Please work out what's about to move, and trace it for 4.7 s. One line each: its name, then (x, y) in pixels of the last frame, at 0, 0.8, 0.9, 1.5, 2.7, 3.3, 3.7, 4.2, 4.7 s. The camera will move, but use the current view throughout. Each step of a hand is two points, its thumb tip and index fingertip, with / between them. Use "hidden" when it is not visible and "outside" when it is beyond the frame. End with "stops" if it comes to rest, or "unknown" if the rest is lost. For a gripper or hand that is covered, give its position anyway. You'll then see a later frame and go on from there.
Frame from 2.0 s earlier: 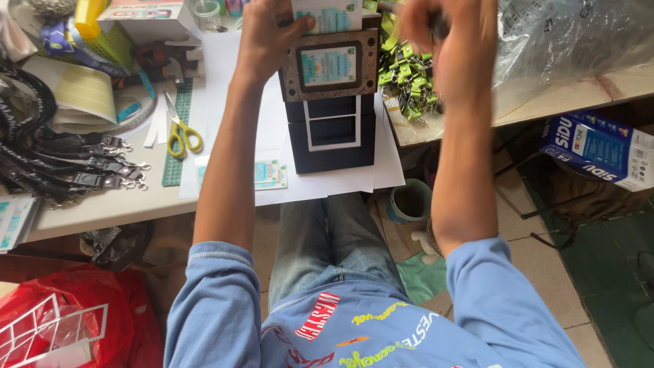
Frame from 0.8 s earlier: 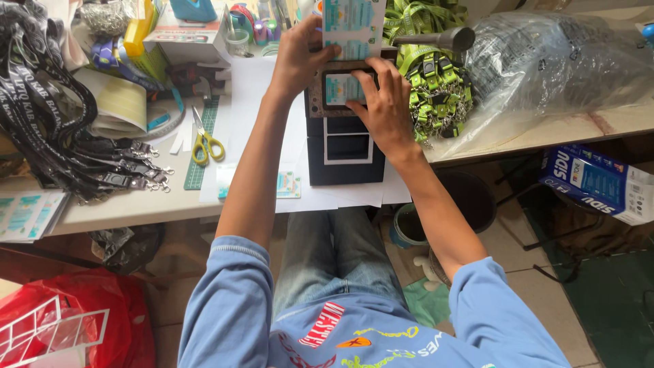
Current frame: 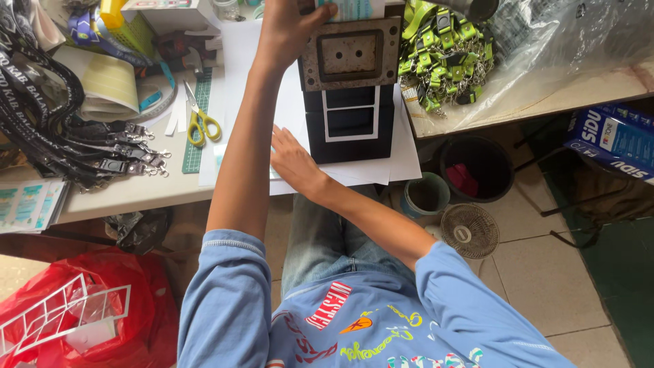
black cutter lever handle: (465, 5) (465, 5) (465, 5) (465, 5) (465, 5) outside (405, 123) (435, 30) (456, 4)
white-bordered card strip: (350, 58) (353, 72) (351, 72) (350, 76) stops
teal and white ID card: (316, 102) (281, 159) stops
teal and white ID card: hidden (346, 51) (346, 52) (346, 56) (347, 56) (345, 57) (349, 57) (345, 62) (313, 126)
right hand: (274, 157)/(263, 147) (375, 120)/(371, 123) (375, 120)/(371, 121) (375, 119)/(370, 121) (375, 120)/(371, 123) (482, 18)/(455, 29) (382, 216)/(385, 208) (436, 138)/(440, 118) (331, 124)/(320, 114)

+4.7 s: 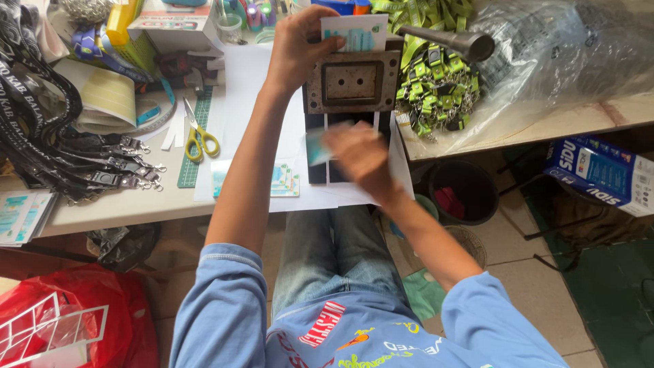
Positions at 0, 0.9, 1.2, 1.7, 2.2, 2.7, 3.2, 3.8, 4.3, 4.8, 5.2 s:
black cutter lever handle: (450, 40) (450, 40) (450, 40) (450, 40) (450, 40) (450, 40) (450, 40) (450, 40) (450, 40) (418, 113) (399, 157)
white-bordered card strip: (352, 105) (348, 128) (347, 139) stops
teal and white ID card: (323, 146) (268, 174) stops
left hand: (343, 40)/(338, 18) (345, 50)/(334, 23) (344, 79)/(303, 29) (343, 90)/(300, 37) (345, 91)/(301, 37) (344, 92)/(301, 38) (345, 92)/(303, 39) (345, 91)/(303, 40) (345, 90)/(303, 39) (343, 94)/(311, 56) (344, 92)/(304, 36)
right hand: (332, 145)/(322, 135) (373, 136)/(371, 138) (371, 147)/(369, 149) (369, 146)/(367, 148) (372, 145)/(369, 149) (372, 145)/(370, 149) (372, 146)/(370, 150) (371, 146)/(369, 150) (374, 147)/(370, 149) (435, 123)/(438, 135) (368, 248)/(382, 244)

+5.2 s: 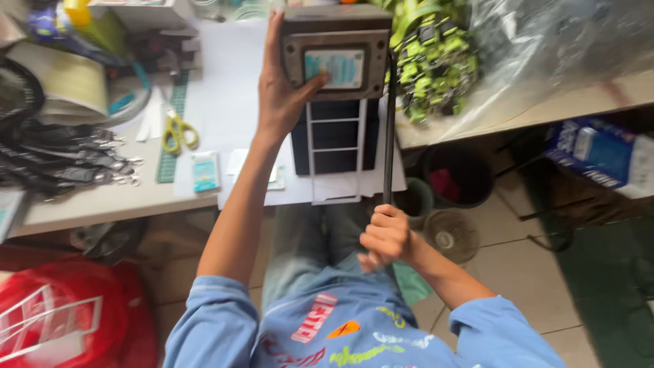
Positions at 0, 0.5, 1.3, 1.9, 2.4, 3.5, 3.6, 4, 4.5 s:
black cutter lever handle: (389, 143) (456, 11) hidden hidden hidden hidden hidden hidden hidden
white-bordered card strip: (335, 125) (339, 141) (316, 228) (337, 222) (351, 212) (101, 293) stops
teal and white ID card: (333, 70) (333, 65) (329, 93) (243, 168) (245, 168) (245, 168) (242, 166) (247, 171) hidden
bunch of teal ID cards: (272, 176) (272, 176) (272, 176) (272, 176) (272, 176) (272, 176) (251, 168) (255, 168) (274, 260)
left hand: (329, 73)/(278, 10) (326, 69)/(276, 20) (280, 191)/(249, 183) (308, 226)/(292, 217) (309, 230)/(304, 216) (59, 343)/(55, 325) (128, 299)/(124, 290) (252, 213)/(257, 206) (230, 233)/(263, 228)
right hand: (356, 240)/(372, 234) (340, 96)/(344, 75) (323, 120)/(335, 83) (248, 183)/(250, 160) (339, 241)/(337, 235) (261, 181)/(252, 156) (258, 181)/(248, 146) (266, 186)/(260, 156) (286, 242)/(263, 240)

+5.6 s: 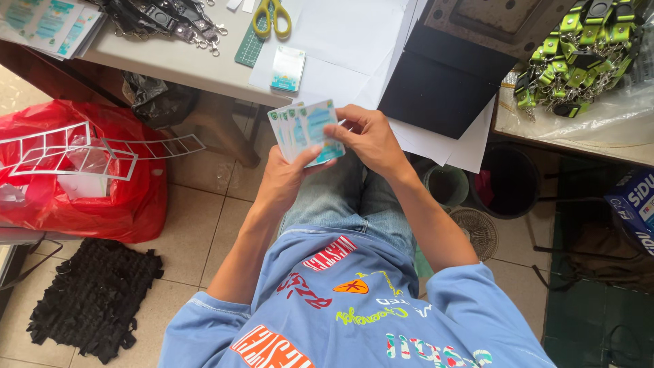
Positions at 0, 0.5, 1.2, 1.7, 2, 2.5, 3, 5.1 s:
bunch of teal ID cards: (307, 133) (311, 129) (282, 134) (269, 138) (275, 68) (282, 64) (289, 68) (289, 68)
small stack of teal ID cards: hidden (335, 127) (343, 60) outside stops
left hand: (310, 143)/(323, 130) (318, 143)/(324, 132) (293, 138)/(307, 133) (268, 142)/(273, 136) (282, 77)/(267, 59) (280, 62)/(252, 39) (81, 35)/(45, 11) unknown
right hand: (332, 128)/(328, 116) (343, 126)/(336, 113) (348, 57)/(344, 40) outside (288, 20)/(281, 13) (290, 45)/(287, 13) (345, 126)/(337, 110) (524, 87)/(532, 69)

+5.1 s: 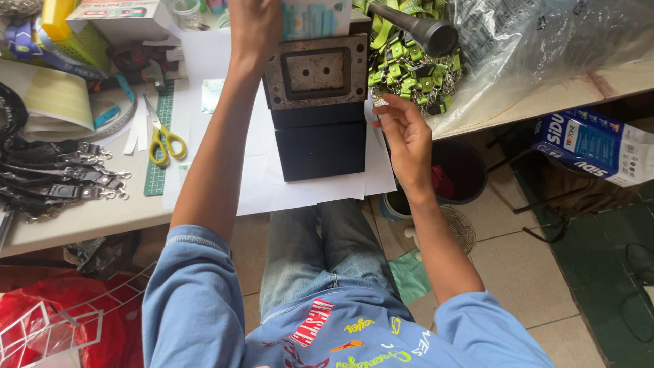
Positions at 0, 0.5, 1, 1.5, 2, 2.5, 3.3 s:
right hand: (382, 115)/(380, 98) (320, 130)/(337, 90) (319, 123)/(336, 86) (320, 123)/(336, 87) (323, 123)/(336, 89) (326, 122)/(335, 88) (328, 122)/(336, 88)

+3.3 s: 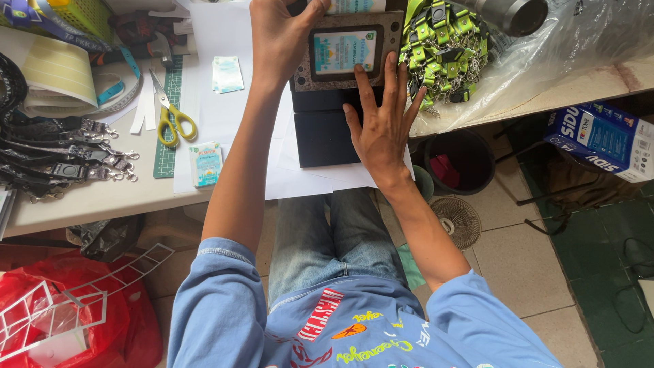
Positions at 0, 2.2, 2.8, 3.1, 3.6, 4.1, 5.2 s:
white-bordered card strip: (345, 29) (341, 50) stops
teal and white ID card: (344, 52) (349, 232) stops
left hand: outside (307, 3)/(305, 20) (304, 1)/(305, 20) (305, 3)/(307, 17) (308, 6)/(311, 16) (308, 5)/(311, 16) (315, 5)/(315, 9)
right hand: (346, 105)/(359, 69) outside/(508, 22) outside/(515, 32) outside/(516, 31) outside/(513, 26) outside/(514, 24) outside/(516, 7)

